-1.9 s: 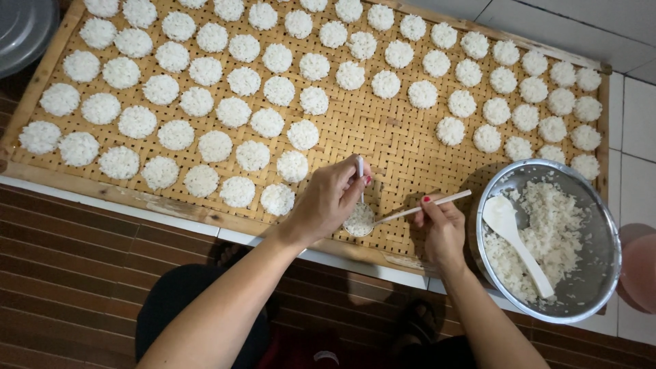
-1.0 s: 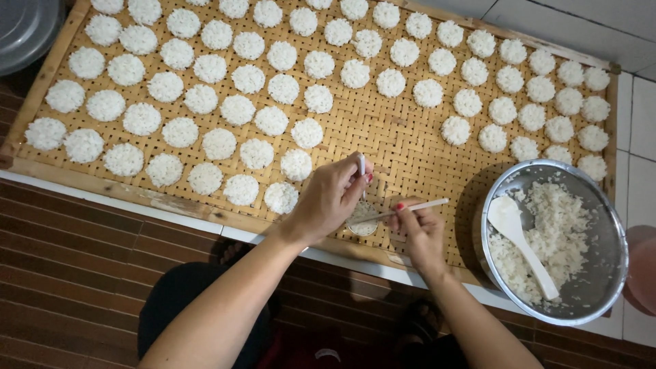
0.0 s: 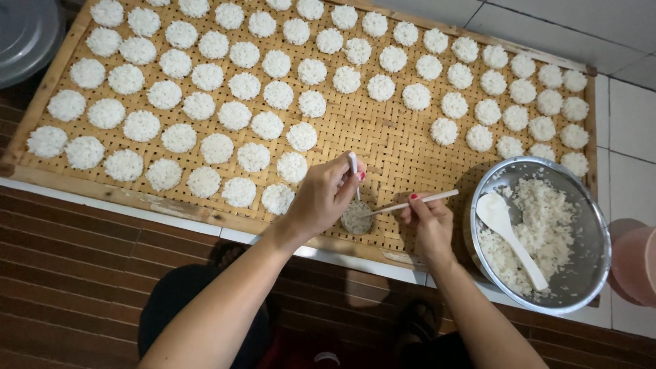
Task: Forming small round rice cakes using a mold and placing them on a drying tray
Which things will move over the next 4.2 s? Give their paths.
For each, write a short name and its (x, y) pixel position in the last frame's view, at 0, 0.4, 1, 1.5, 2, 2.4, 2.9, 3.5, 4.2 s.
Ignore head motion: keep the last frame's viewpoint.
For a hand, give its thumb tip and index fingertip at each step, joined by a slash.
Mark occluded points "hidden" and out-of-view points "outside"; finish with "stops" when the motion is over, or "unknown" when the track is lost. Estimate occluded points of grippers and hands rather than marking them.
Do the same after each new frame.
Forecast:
white chopstick: (356, 176) (354, 178) (360, 187) (347, 223) (312, 184) (313, 182) (308, 173) stops
white chopstick: (410, 203) (417, 198) (417, 201) (398, 181) (331, 132) (330, 128) (319, 120) stops
small ring mold: (357, 218) (357, 218) (357, 218) (357, 218) (360, 216) (354, 211) (346, 210) (321, 205) (322, 204)
left hand: (362, 172)/(362, 176) (361, 175)/(365, 179) (362, 181)/(369, 180) (366, 208)/(366, 211) (323, 164)/(324, 165) (324, 158)/(327, 160) (314, 150)/(321, 149) stops
right hand: (414, 194)/(408, 198) (422, 190)/(416, 193) (419, 192)/(415, 200) (387, 180)/(382, 184) (355, 243)/(356, 197) (355, 231)/(348, 197) (332, 229)/(332, 185) (314, 226)/(319, 192) (316, 228)/(320, 186)

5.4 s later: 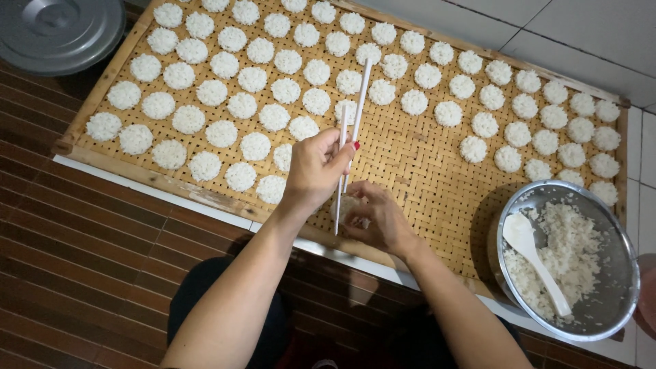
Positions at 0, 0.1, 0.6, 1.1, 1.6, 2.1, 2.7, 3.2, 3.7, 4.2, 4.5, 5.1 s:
white chopstick: (340, 170) (340, 170) (356, 174) (376, 175) (401, 197) (414, 206) (414, 218) (427, 249) (455, 264) (463, 267) (471, 269) (468, 271)
white chopstick: (357, 121) (356, 121) (375, 125) (398, 130) (415, 152) (426, 164) (427, 179) (448, 201) (480, 238) (490, 240) stops
small ring mold: (354, 212) (367, 209) (412, 229) (406, 232) stops
white plastic rice paddle: (531, 255) (531, 255) (531, 255) (531, 255) (522, 242) (600, 238) (560, 237) (573, 239) (534, 230) (540, 245) (529, 233) (530, 255)
left hand: (353, 148)/(356, 148) (353, 148)/(357, 148) (369, 154)/(373, 153) (391, 157)/(393, 157) (414, 172)/(411, 174) (431, 182)/(428, 190) (429, 196)/(426, 202) (453, 212)/(447, 226) (485, 240)/(486, 237) (486, 244)/(479, 266) (493, 239)/(488, 260) (488, 237)/(488, 255)
right hand: (343, 229)/(351, 223) (352, 220)/(355, 210) (409, 249)/(408, 214) (413, 237)/(426, 213) (524, 271)/(533, 261) (587, 269)/(606, 252) (559, 266)/(562, 260) (582, 277)/(579, 253) (554, 263)/(547, 243) (550, 280)/(547, 264) (540, 264)/(533, 246) (542, 291)/(532, 268)

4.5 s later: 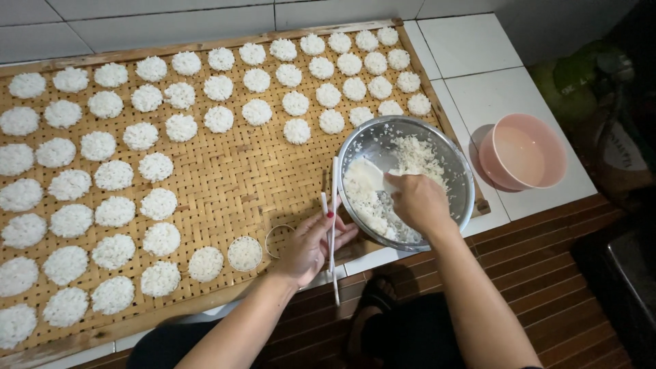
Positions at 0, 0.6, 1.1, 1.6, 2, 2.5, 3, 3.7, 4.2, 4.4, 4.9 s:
white chopstick: (330, 248) (333, 249) (333, 250) (328, 245) (273, 225) (198, 244) (226, 237) (240, 243) hidden hidden hidden
white chopstick: (333, 210) (335, 210) (335, 212) (328, 210) (266, 184) (191, 198) (227, 227) (239, 234) (257, 239) (240, 233) (249, 235)
white plastic rice paddle: (373, 178) (376, 200) (387, 209) (392, 201) (400, 192) (311, 225) (294, 231) (291, 229) stops
left hand: (331, 211)/(341, 230) (331, 210)/(342, 224) (333, 210)/(343, 224) (328, 206)/(338, 223) (265, 188)/(278, 192) (207, 203)/(211, 206) (240, 222)/(245, 224) (259, 232)/(256, 237) (271, 243)/(270, 244) (258, 231)/(261, 235) (261, 234)/(259, 238)
right hand: (399, 196)/(388, 183) (404, 221)/(391, 205) (424, 223)/(407, 210) (428, 215)/(415, 200) (435, 207)/(424, 193) (338, 248)/(328, 226) (333, 243)/(317, 229) (327, 244)/(310, 228) (329, 239)/(312, 226) (329, 240)/(313, 224) (335, 238)/(321, 226)

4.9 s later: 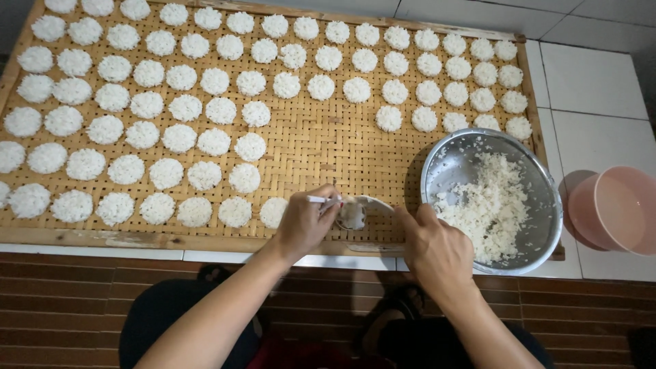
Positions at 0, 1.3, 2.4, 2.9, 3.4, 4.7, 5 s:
white chopstick: hidden (323, 191) (294, 185) (316, 206) (317, 207) (312, 204) (307, 200)
white chopstick: (330, 200) (330, 182) (380, 212) (374, 223) (372, 224) (380, 215) (378, 209)
white plastic rice paddle: (375, 204) (479, 194) (447, 209) stops
left hand: (340, 203)/(339, 206) (340, 196)/(338, 200) (310, 173)/(326, 184) (336, 200)/(341, 204) (338, 201)/(336, 212) (334, 192)/(331, 212) (329, 193)/(327, 209)
right hand: (414, 230)/(401, 214) (508, 221)/(510, 208) (383, 208)/(375, 213) (378, 221)/(371, 226) (374, 220)/(370, 226) (391, 204)/(379, 209) (387, 205)/(375, 208)

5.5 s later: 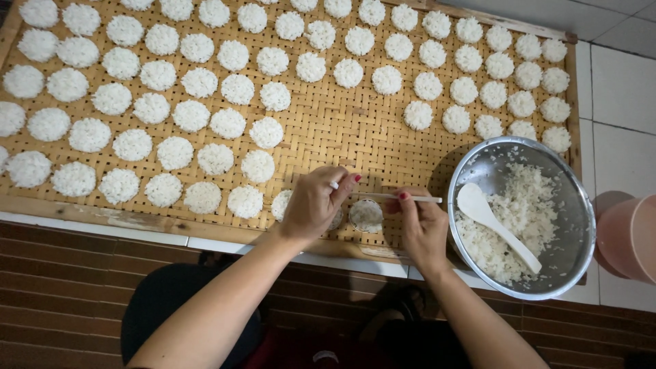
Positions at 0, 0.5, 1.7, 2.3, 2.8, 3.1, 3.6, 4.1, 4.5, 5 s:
white chopstick: (336, 187) (347, 199) (348, 203) (356, 211) (343, 194) (347, 195) (344, 193) (336, 190) (341, 191) (345, 196)
white chopstick: (398, 196) (407, 207) (415, 206) (412, 205) (424, 197) (408, 206) (401, 222) (397, 224) stops
left hand: (354, 172)/(348, 194) (368, 195)/(361, 211) (375, 200)/(366, 211) (382, 211)/(372, 221) (376, 193)/(369, 205) (372, 195)/(365, 206) (369, 189)/(358, 204) (361, 182)/(351, 198) (365, 180)/(354, 198) (370, 189)/(360, 204)
right hand: (401, 192)/(389, 195) (419, 200)/(406, 207) (426, 197)/(411, 204) (421, 194)/(408, 203) (439, 191)/(425, 196) (409, 202)/(402, 206) (407, 218)/(398, 227) (400, 227)/(391, 227) (392, 224)/(387, 227) (393, 223)/(390, 229)

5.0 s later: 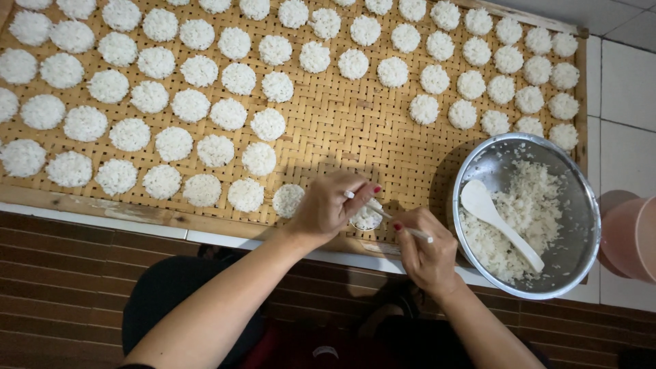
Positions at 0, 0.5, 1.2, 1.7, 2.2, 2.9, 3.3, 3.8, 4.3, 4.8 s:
white chopstick: (398, 221) (417, 221) (418, 225) (405, 224) (401, 224) (396, 224) (399, 226) (404, 227) (402, 230) (404, 224)
right hand: (399, 223)/(394, 229) (423, 219)/(415, 226) (426, 221)/(414, 228) (410, 225)/(399, 230) (406, 225)/(396, 229) (401, 220)/(396, 231) (404, 222)/(395, 231) (409, 223)/(400, 227) (406, 225)/(397, 232) (408, 219)/(398, 227)

